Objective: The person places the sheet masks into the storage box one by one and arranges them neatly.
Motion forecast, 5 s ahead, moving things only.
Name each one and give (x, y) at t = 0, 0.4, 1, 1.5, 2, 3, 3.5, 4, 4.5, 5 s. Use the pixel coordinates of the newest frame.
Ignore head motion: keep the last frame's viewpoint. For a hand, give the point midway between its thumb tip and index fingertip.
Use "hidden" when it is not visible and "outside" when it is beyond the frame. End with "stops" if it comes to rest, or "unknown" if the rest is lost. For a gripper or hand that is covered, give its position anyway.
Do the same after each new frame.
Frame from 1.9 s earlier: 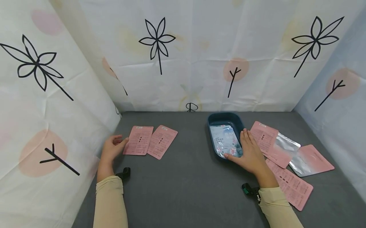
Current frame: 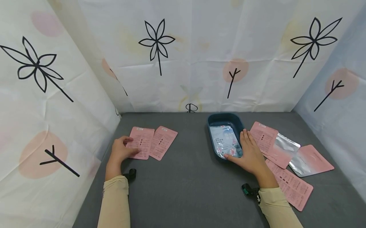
pink sheet mask packet with printed text: (140, 143) (141, 142) (145, 137) (155, 134) (178, 132) (207, 135) (211, 135) (229, 142) stops
left hand: (134, 145) (136, 142) (139, 135) (151, 132) (174, 130) (203, 132) (204, 133) (205, 134) (191, 130) (174, 129)

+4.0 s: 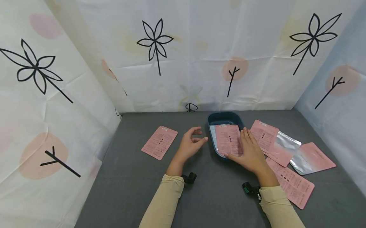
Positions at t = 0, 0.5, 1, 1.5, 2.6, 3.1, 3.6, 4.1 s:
left hand: (204, 133) (190, 130) (173, 129) (143, 131) (150, 141) (152, 142) (153, 145) (156, 144)

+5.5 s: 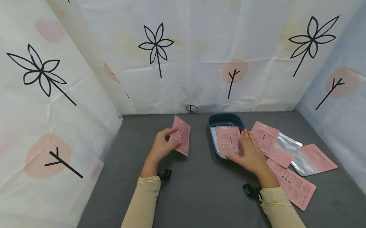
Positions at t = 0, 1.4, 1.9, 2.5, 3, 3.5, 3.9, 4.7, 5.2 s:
pink sheet mask packet with printed text: (180, 136) (209, 132) (217, 138) (223, 140) (226, 140) (226, 141) (227, 141) (230, 141) (231, 140)
left hand: (177, 135) (208, 131) (212, 135) (215, 141) (216, 141) (216, 138) (216, 135) (224, 133) (232, 138)

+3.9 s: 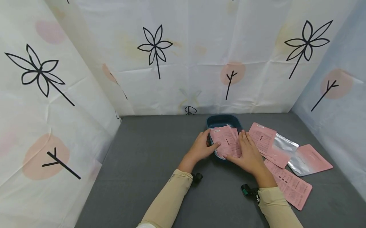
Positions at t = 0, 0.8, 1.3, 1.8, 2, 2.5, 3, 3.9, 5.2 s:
pink sheet mask packet with printed text: (261, 137) (261, 137) (261, 137) (261, 137) (261, 137) (261, 138) (261, 138) (262, 135) (240, 136)
left hand: (215, 136) (222, 133) (230, 139) stops

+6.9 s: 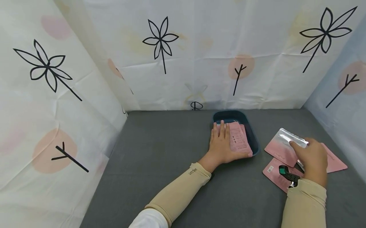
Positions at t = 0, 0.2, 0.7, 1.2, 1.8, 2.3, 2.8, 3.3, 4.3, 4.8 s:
pink and silver sheet mask packet: (286, 147) (286, 147) (285, 147) (284, 147) (276, 144) (278, 133) (275, 128) (272, 127) (245, 136) (233, 138)
right hand: (302, 141) (302, 144) (299, 149) (295, 148) (289, 139) (288, 126) (288, 120) (286, 119) (257, 126) (254, 129)

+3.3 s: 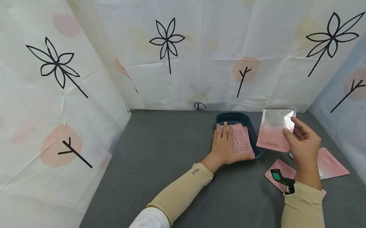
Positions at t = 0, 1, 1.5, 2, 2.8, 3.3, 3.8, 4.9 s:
pink and silver sheet mask packet: (276, 130) (248, 138) (236, 139) stops
pink and silver sheet mask packet: (326, 163) (326, 163) (326, 163) (326, 163) (326, 163) (317, 166) hidden (273, 134)
right hand: (290, 122) (261, 129) (257, 132) (274, 134) (331, 165) (332, 173) unknown

